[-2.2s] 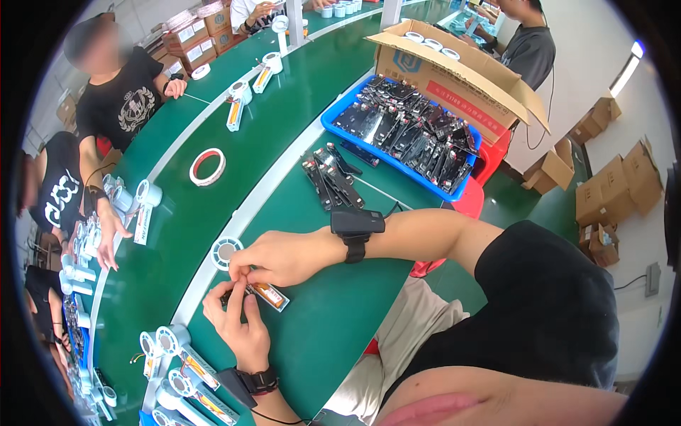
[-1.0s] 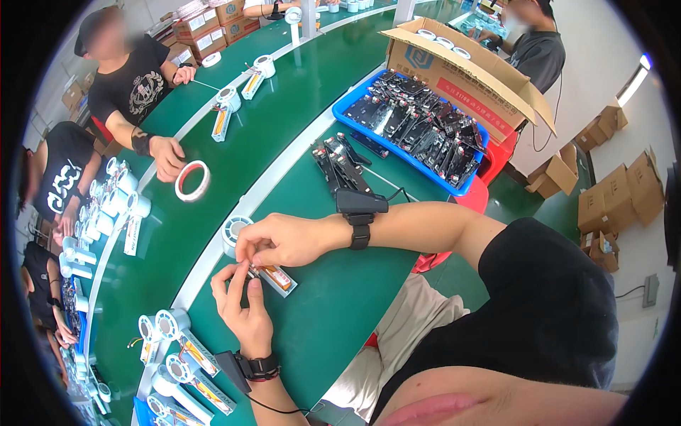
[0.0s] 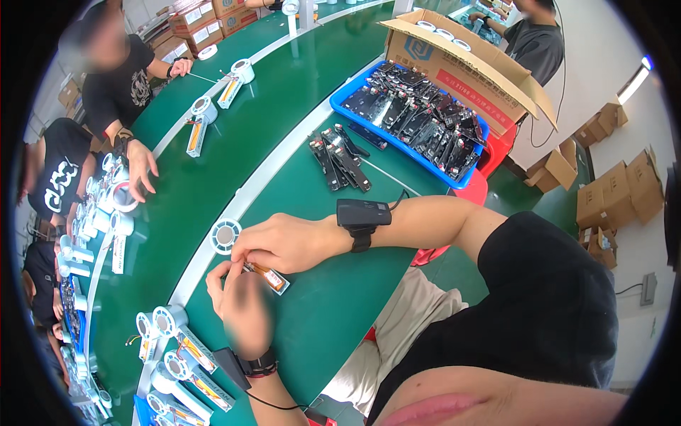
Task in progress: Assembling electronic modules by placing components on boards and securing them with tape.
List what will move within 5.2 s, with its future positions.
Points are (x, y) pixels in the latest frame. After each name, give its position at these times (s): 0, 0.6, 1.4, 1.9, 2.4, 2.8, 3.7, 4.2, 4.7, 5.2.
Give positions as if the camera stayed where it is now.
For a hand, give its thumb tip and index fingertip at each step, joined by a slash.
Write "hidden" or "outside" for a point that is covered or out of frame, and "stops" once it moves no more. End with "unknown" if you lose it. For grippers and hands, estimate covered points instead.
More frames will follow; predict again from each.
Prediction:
white tape roll with red core: (123, 196) (123, 196) (123, 196) (123, 196) (157, 201) (178, 211) (129, 227) (115, 291) (115, 342) (125, 372)
black circuit board: (230, 276) (232, 274) (235, 277) (242, 261) (240, 275) stops
left hand: (250, 274)/(240, 256) (247, 271)/(236, 252) (253, 269)/(245, 249) (250, 262)/(239, 246) outside unknown
right hand: (251, 258)/(240, 257) (251, 257)/(237, 251) (253, 261)/(248, 247) (241, 239)/(235, 229) (160, 197)/(167, 179) (180, 190)/(178, 178) (140, 214)/(132, 189) (136, 274)/(124, 243) (151, 321)/(142, 283) (159, 347)/(154, 328)

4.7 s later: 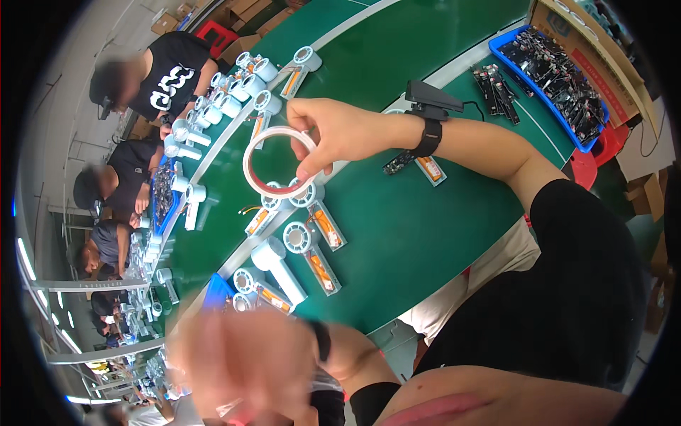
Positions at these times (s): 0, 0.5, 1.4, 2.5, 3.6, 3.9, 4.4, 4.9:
white tape roll with red core: (280, 162) (270, 191) (222, 239) (217, 239) (212, 225) (214, 216) (215, 227) (212, 214)
left hand: (190, 270)/(170, 253) (306, 195)/(291, 186) (203, 251)/(217, 250) (221, 225)/(227, 231) (225, 224)/(222, 215) (217, 231)/(222, 219) (216, 238)/(221, 225) (215, 230)/(221, 218)
right hand: (313, 165)/(318, 129) (304, 196)/(309, 175) (196, 236)/(180, 224) (226, 165)/(222, 150) (227, 220)/(218, 218) (223, 232)/(215, 230) (219, 154)/(215, 143) (222, 134)/(220, 130)

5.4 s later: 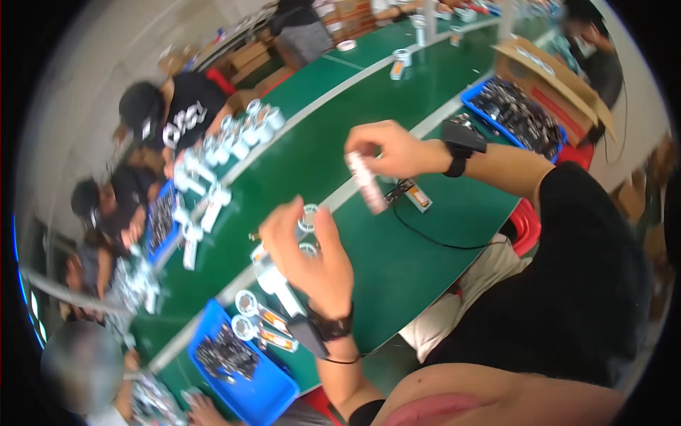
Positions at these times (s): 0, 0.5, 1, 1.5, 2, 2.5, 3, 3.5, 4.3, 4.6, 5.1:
white tape roll with red core: (366, 182) (425, 176) (421, 184) (428, 184) (422, 187) (430, 180) (421, 190) (414, 189) (420, 185) stops
left hand: (316, 225)/(307, 216) outside outside outside (508, 413)/(508, 399) (493, 416)/(491, 408) outside outside outside outside (369, 404)/(360, 401)
right hand: (356, 166)/(350, 158) (436, 164)/(438, 162) (433, 174)/(435, 171) (435, 173)/(438, 170) (432, 175)/(435, 172) (436, 174)/(438, 170) (432, 182)/(433, 177) stops

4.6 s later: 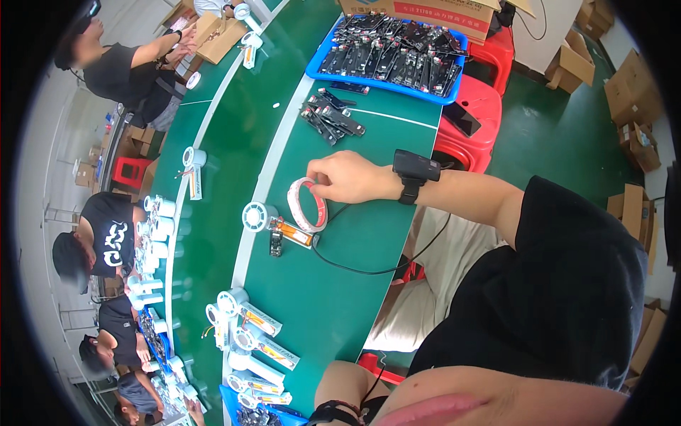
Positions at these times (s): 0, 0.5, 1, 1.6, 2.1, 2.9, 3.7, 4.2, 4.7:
white tape roll with red core: (308, 206) (304, 208) (308, 204) (328, 204) (264, 281) (254, 287) (268, 264) (267, 255) (266, 246)
left hand: outside outside outside (212, 311)/(220, 309) (288, 281)/(283, 273) (256, 285)/(258, 266) (299, 254)/(295, 250) (293, 258)/(285, 248) (297, 255)/(286, 245)
right hand: (315, 189)/(317, 181) (313, 192)/(316, 183) (311, 191)/(314, 181) (306, 196)/(306, 189) (278, 265)/(258, 263) (261, 298)/(239, 300) (171, 272)/(166, 264) (173, 281)/(173, 275) (169, 283)/(163, 276)

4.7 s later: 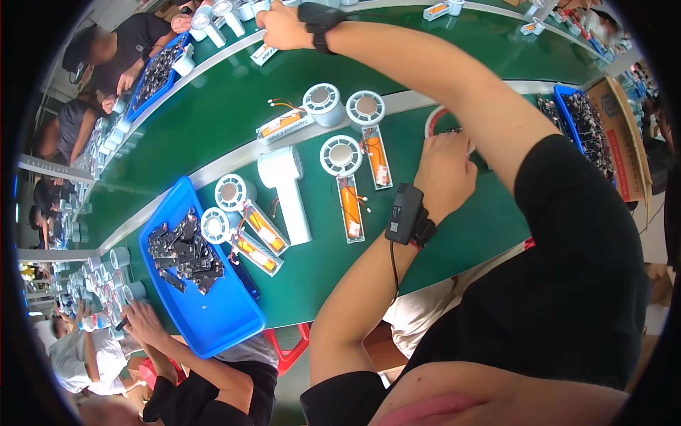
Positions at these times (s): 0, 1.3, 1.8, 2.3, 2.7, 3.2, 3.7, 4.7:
white tape roll with red core: (445, 125) hidden (437, 132) (441, 138) (440, 137) (433, 132) (439, 140) (426, 131)
left hand: (460, 160)/(464, 144) (412, 130)/(422, 122) (429, 139)/(430, 136) (455, 153)/(453, 155) (457, 153)/(454, 154) (451, 148)/(448, 149) (437, 145)/(439, 133) (443, 145)/(441, 128)
right hand: (259, 46)/(259, 37) (433, 137)/(434, 129) (380, 42)/(377, 32) (348, 19)/(349, 12) (338, 26)/(339, 15) (346, 28)/(338, 20) (463, 149)/(459, 142) (466, 166)/(452, 145)

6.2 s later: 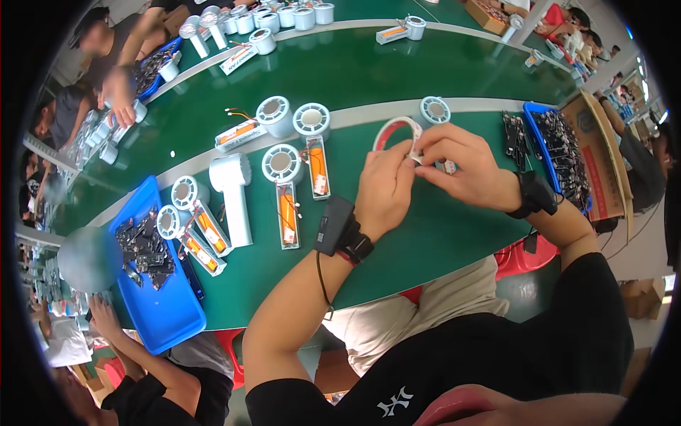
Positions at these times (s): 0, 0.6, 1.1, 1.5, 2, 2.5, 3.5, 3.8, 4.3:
white tape roll with red core: (398, 140) (391, 135) (389, 142) (393, 141) (391, 141) (384, 145) (394, 141) (393, 156) (395, 153)
left hand: (408, 161)/(413, 145) (388, 148)/(396, 140) (400, 153)/(399, 145) (406, 156)/(404, 151) (407, 155)/(404, 151) (404, 157)/(400, 155) (393, 159)/(398, 150) (387, 178)/(396, 157) (400, 185)/(398, 147)
right hand: (427, 171)/(427, 159) (428, 215)/(426, 216) (367, 50)/(364, 38) (345, 30)/(347, 22) (324, 40)/(322, 32) (310, 44)/(309, 38) (418, 166)/(409, 160) (411, 179)/(410, 162) (405, 187)/(405, 171)

